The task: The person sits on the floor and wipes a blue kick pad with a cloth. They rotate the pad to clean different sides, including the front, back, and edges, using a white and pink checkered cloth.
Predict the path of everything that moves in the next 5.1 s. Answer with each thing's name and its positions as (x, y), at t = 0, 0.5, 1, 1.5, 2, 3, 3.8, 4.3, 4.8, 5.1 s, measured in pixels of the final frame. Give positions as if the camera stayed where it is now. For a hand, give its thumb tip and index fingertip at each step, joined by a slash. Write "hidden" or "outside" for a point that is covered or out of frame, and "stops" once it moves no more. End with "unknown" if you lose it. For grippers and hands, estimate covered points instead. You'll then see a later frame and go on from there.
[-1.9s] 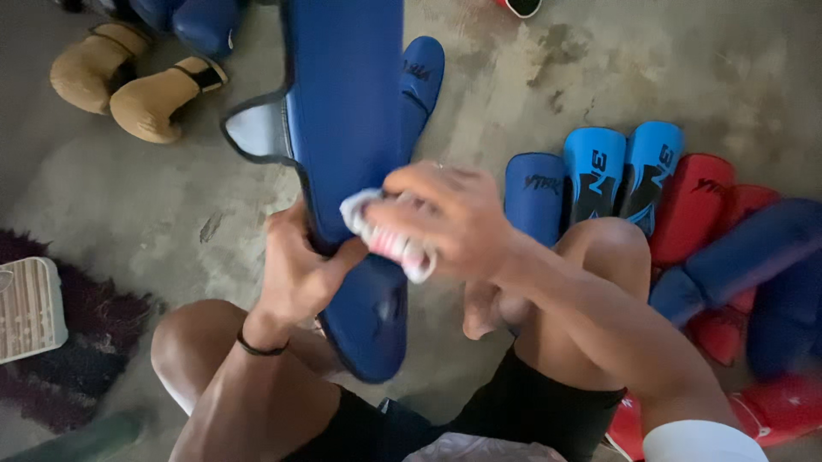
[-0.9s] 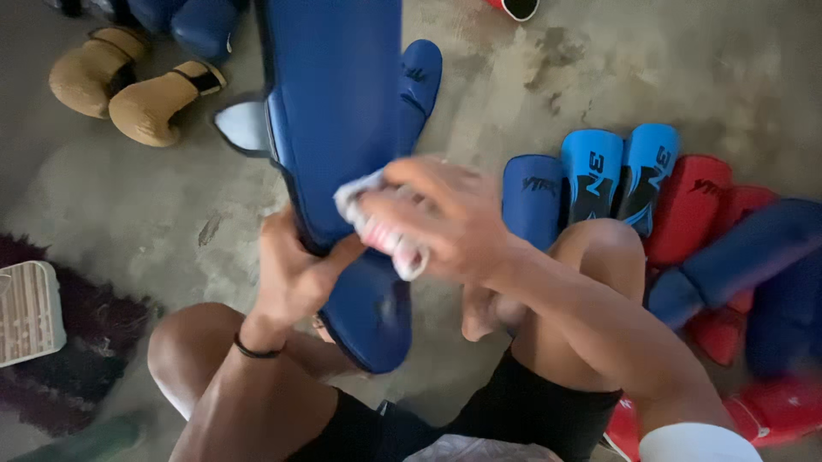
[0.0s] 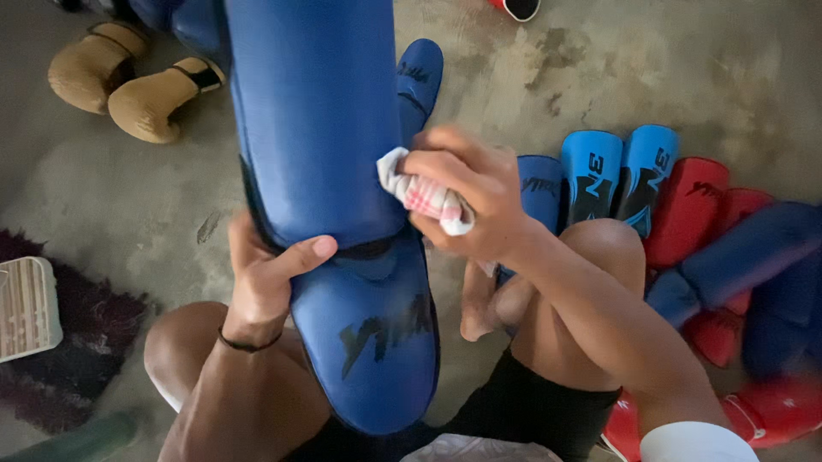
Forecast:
blue shin guard kick pad: (326, 167) (303, 164) (326, 180) (320, 182) (333, 171) (358, 155) (378, 152) (363, 155) (342, 156) (340, 155)
white and pink checkered cloth: (426, 194) (420, 228) (448, 203) (455, 204) (446, 188) (424, 186) (424, 191) (395, 228) (413, 203) (418, 196)
left hand: (343, 228)/(328, 226) (313, 229)/(289, 211) (329, 254)/(302, 221) (301, 272)/(287, 194) (352, 260)/(338, 232) (367, 253)/(347, 248) (385, 241)/(347, 252) (375, 241)/(345, 239) (362, 232)/(351, 222) (358, 238)/(341, 221)
right hand: (400, 206)/(397, 184) (422, 215)/(395, 200) (418, 203)/(409, 178) (423, 188)/(421, 167) (417, 208)/(426, 163) (399, 198)/(394, 171) (408, 191)/(395, 157) (413, 264)/(369, 200) (392, 216)/(380, 176) (397, 199)/(388, 174)

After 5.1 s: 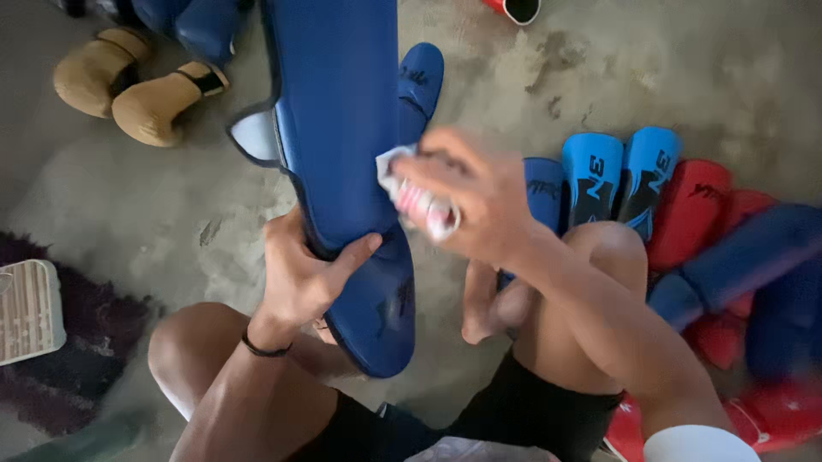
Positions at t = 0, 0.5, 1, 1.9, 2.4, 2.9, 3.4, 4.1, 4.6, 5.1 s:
blue shin guard kick pad: (342, 157) (331, 158) (327, 156) (313, 149) (303, 159) (348, 212) (324, 187) (367, 246) (372, 242) (365, 254)
white and pink checkered cloth: (419, 196) (412, 221) (417, 223) (426, 213) (441, 258) (422, 288) (410, 247) (405, 227) (412, 192) (391, 245)
left hand: (359, 239)/(343, 222) (366, 229)/(350, 221) (355, 232)/(339, 242) (352, 226)/(334, 220) (336, 225)/(308, 207) (280, 295)/(319, 163) (361, 251)/(334, 230) (372, 236)/(357, 225) (392, 232)/(373, 195) (365, 231)/(325, 254)
right hand: (397, 200)/(389, 175) (400, 225)/(374, 207) (406, 223)/(384, 198) (402, 209)/(400, 192) (393, 228)/(385, 210) (379, 243)/(372, 216) (389, 221)/(387, 184) (358, 218)/(343, 216) (373, 189)/(372, 173) (370, 220)/(374, 205)

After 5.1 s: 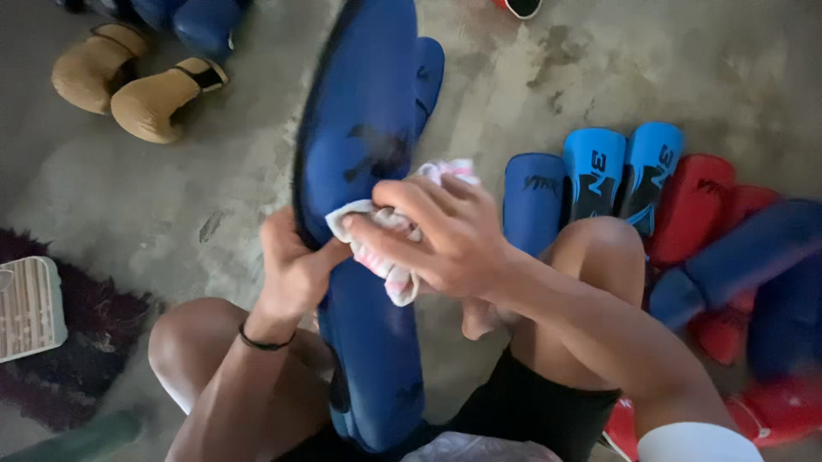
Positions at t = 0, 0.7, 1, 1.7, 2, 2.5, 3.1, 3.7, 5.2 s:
blue shin guard kick pad: (362, 250) (354, 248) (350, 247) (351, 249) (351, 238) (342, 231) (332, 225) (323, 212) (367, 209)
white and pink checkered cloth: (388, 241) (399, 231) (408, 225) (406, 228) (393, 238) (413, 219) (428, 198) (468, 200) (443, 188)
left hand: (362, 227)/(322, 250) (352, 232)/(356, 211) (335, 243)/(331, 183) (345, 237)/(346, 203) (358, 234)/(362, 220) (344, 220)/(344, 202) (329, 223)/(315, 219) (306, 250)/(296, 189) (374, 242)/(373, 235)
right hand: (367, 216)/(371, 201) (382, 207)/(375, 198) (401, 219)/(388, 191) (395, 230)/(377, 209) (369, 223)/(362, 212) (387, 210)/(389, 195) (402, 196)/(393, 184) (437, 189)/(432, 146) (452, 179)/(445, 135)

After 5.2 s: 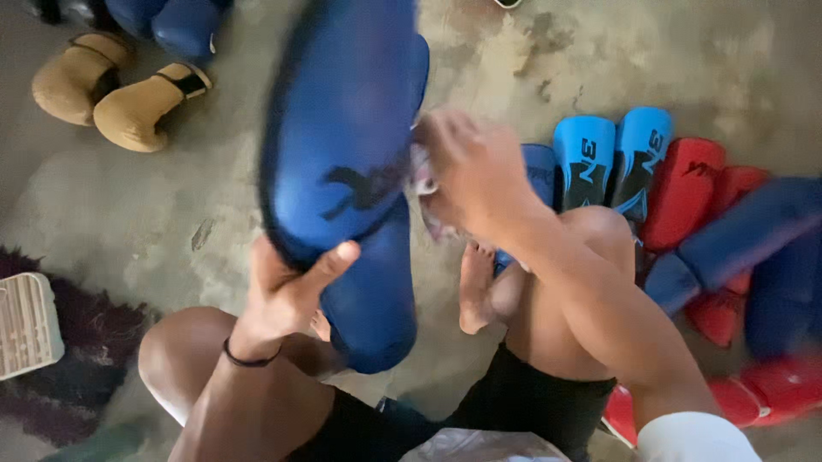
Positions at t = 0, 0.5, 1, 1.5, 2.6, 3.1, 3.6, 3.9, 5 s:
blue shin guard kick pad: (349, 212) (356, 209) (353, 201) (362, 212) (364, 221) (354, 219) (358, 223) (352, 225) (323, 227)
white and pink checkered cloth: (428, 186) (420, 172) (391, 204) (396, 208) (412, 205) (398, 225) (419, 193) (407, 206) (445, 205)
left hand: (358, 245)/(357, 237) (360, 230)/(354, 204) (361, 219)/(342, 179) (357, 235)/(355, 213) (376, 232)/(360, 196) (372, 236)/(360, 240) (379, 238)/(314, 154) (367, 243)/(339, 213) (328, 272)/(299, 192)
right hand: (436, 177)/(426, 133) (405, 167)/(409, 143) (396, 185)/(394, 165) (366, 221)/(366, 170) (385, 204)/(398, 148) (405, 259)/(380, 191) (399, 184)/(380, 152) (389, 224)/(386, 183) (417, 179)/(411, 154)

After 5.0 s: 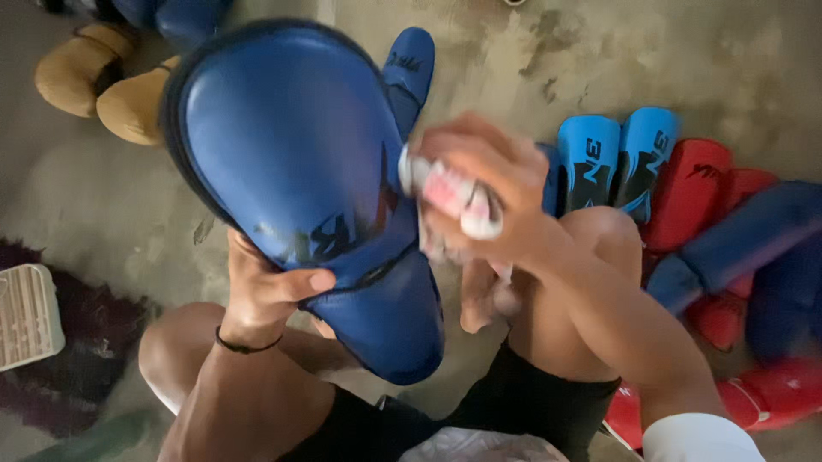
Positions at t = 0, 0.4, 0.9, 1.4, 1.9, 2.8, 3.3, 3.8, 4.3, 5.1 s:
blue shin guard kick pad: (327, 225) (310, 224) (327, 230) (343, 231) (346, 228) (353, 216) (356, 208) (357, 197) (352, 186) (352, 186)
white and pink checkered cloth: (452, 205) (457, 217) (472, 212) (473, 212) (468, 211) (459, 231) (459, 230) (449, 236) (444, 239) (412, 227)
left hand: (332, 271)/(304, 190) (312, 287)/(287, 190) (321, 281)/(288, 186) (352, 279)/(335, 210) (357, 264)/(334, 224) (377, 246)/(317, 253) (380, 242)/(360, 209) (375, 231)/(339, 187) (374, 229)/(346, 187) (370, 221)/(349, 176)
right hand: (424, 178)/(419, 153) (430, 181)/(420, 156) (414, 201)/(417, 166) (438, 166)/(440, 136) (420, 188)/(422, 164) (416, 186)/(434, 172) (420, 183)/(425, 161) (401, 208)/(411, 180) (400, 200)/(409, 178) (387, 220)/(402, 201)

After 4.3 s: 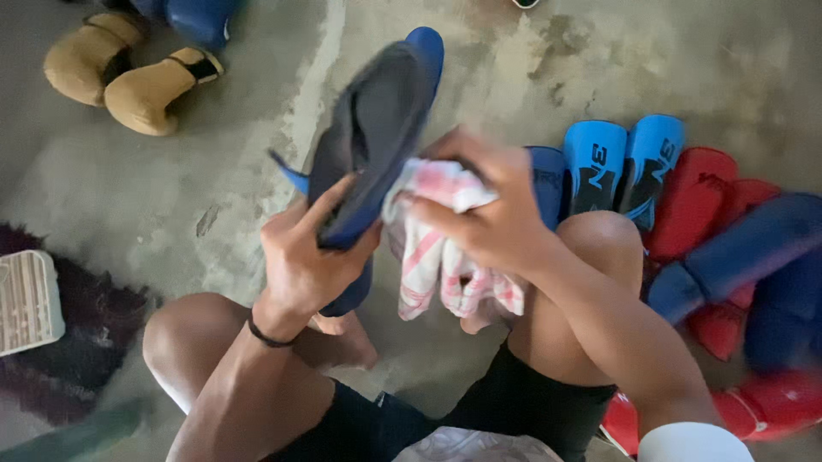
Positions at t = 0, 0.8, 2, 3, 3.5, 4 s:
blue shin guard kick pad: (360, 182) (359, 182) (380, 240) (363, 222) (358, 223) (368, 218)
white and pink checkered cloth: (452, 236) (420, 224) (451, 212) (401, 235) (396, 252) (421, 210)
left hand: (380, 225)/(354, 183) (376, 218)/(357, 172) (398, 253)/(376, 221) (372, 227)/(360, 166) (372, 230)/(363, 173) (386, 225)/(366, 173)
right hand: (409, 196)/(419, 175) (395, 216)/(411, 197) (421, 203)/(426, 161) (375, 224)/(379, 207) (377, 245)/(380, 209) (400, 188)/(403, 164)

